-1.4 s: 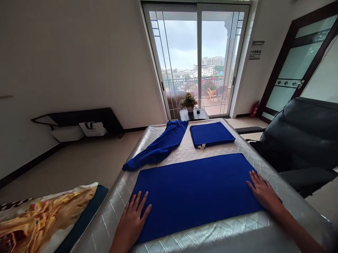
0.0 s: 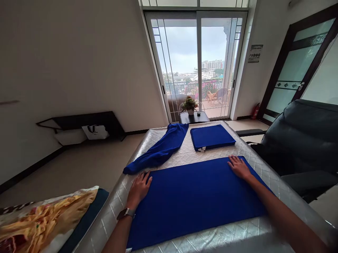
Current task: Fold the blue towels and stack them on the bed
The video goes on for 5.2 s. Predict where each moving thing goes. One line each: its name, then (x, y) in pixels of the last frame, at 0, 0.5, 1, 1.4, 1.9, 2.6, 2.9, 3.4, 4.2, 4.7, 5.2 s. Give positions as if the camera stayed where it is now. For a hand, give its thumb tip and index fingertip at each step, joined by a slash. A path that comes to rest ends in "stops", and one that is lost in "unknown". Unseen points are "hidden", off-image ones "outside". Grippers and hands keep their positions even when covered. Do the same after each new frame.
blue towel: (199, 197) (199, 197) (196, 188) (195, 192) (188, 200) (163, 210) (164, 210) (165, 209) (171, 193) (255, 183) (202, 192)
left hand: (152, 178)/(150, 171) (188, 177)/(188, 173) (285, 214)/(277, 210) (285, 213)/(282, 211) (237, 201)/(237, 200) (117, 247)/(120, 250) (112, 252)/outside (113, 250)/(118, 245) (76, 213)/(82, 197) (220, 234)/(237, 228) (173, 213)/(177, 212)
right hand: (228, 164)/(229, 156) (242, 156)/(237, 154) (239, 156)/(240, 154) (240, 156)/(240, 155) (232, 154)/(234, 155) (145, 166)/(147, 165) (139, 177)/(138, 177) (143, 172)/(141, 171) (209, 142)/(207, 137) (259, 123)/(260, 120) (187, 169)/(181, 167)

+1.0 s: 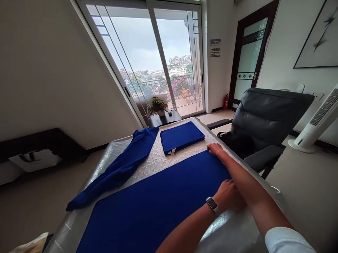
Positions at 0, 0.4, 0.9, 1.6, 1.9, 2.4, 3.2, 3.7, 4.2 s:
blue towel: (161, 202) (162, 207) (147, 224) (116, 249) (123, 244) (123, 243) outside (148, 227) (160, 210)
left hand: (245, 199)/(239, 197) (245, 197)/(243, 196) (200, 205)/(199, 203) outside outside outside unknown
right hand: (207, 152)/(208, 149) (208, 152)/(208, 150) (198, 153)/(201, 153) (88, 199)/(94, 195) (88, 213)/(87, 213) (87, 208)/(85, 207) (133, 162)/(140, 154) (193, 126)/(199, 120) (143, 187)/(136, 187)

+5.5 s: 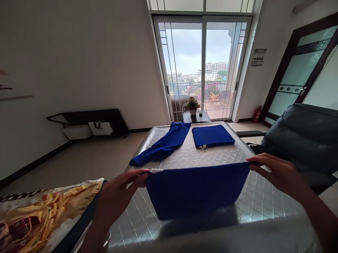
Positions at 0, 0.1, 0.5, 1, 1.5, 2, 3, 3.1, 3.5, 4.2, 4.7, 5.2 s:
blue towel: (198, 190) (200, 203) (193, 151) (196, 173) (195, 178) stops
left hand: (147, 174)/(147, 171) (152, 160)/(151, 159) (157, 139)/(156, 138) (172, 191)/(170, 194) (164, 205)/(165, 205) (186, 194)/(188, 191) (178, 200)/(168, 190) (182, 196)/(171, 186) (211, 176)/(207, 167) (178, 184)/(170, 175) (189, 174)/(181, 167) (201, 163)/(197, 158)
right hand: (251, 169)/(246, 160) (244, 156)/(240, 152) (230, 134)/(229, 134) (228, 186)/(224, 187) (233, 198)/(226, 197) (222, 191)/(219, 189) (214, 186)/(216, 175) (213, 179)/(216, 170) (210, 175)/(212, 166) (208, 167)/(210, 160) (207, 162)/(209, 155) (208, 162)/(209, 155)

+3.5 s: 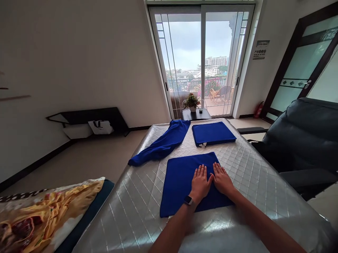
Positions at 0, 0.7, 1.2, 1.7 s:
left hand: (212, 176)/(207, 167) (178, 185)/(169, 176) (189, 174)/(181, 167) (201, 163)/(197, 157)
right hand: (211, 174)/(213, 165) (209, 167)/(211, 159) (208, 161)/(209, 154) (208, 161)/(209, 154)

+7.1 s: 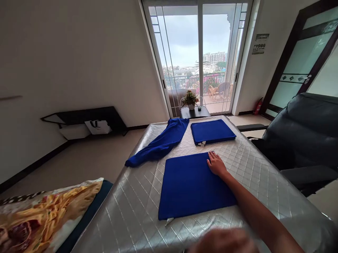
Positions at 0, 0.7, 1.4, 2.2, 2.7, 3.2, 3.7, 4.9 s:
left hand: (247, 239)/(249, 230) (210, 159)/(206, 153) (176, 163)/(170, 158) (180, 175)/(172, 167) (202, 179)/(197, 168) (194, 187)/(188, 175) (189, 194)/(183, 179) (215, 206)/(212, 188)

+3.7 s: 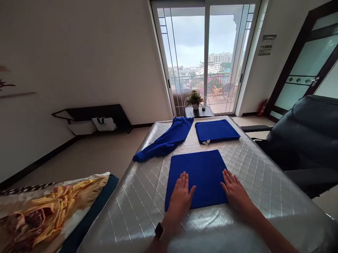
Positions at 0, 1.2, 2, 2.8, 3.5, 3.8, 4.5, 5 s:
blue towel: (199, 179) (199, 179) (199, 179) (198, 175) (218, 184) (235, 192) (213, 110) (216, 126)
left hand: (195, 187)/(189, 174) (220, 199)/(217, 183) (172, 212)/(173, 202) (170, 206)/(173, 203) unknown
right hand: (221, 183)/(222, 172) (223, 192)/(223, 180) (229, 198)/(225, 194) (235, 181)/(230, 181) unknown

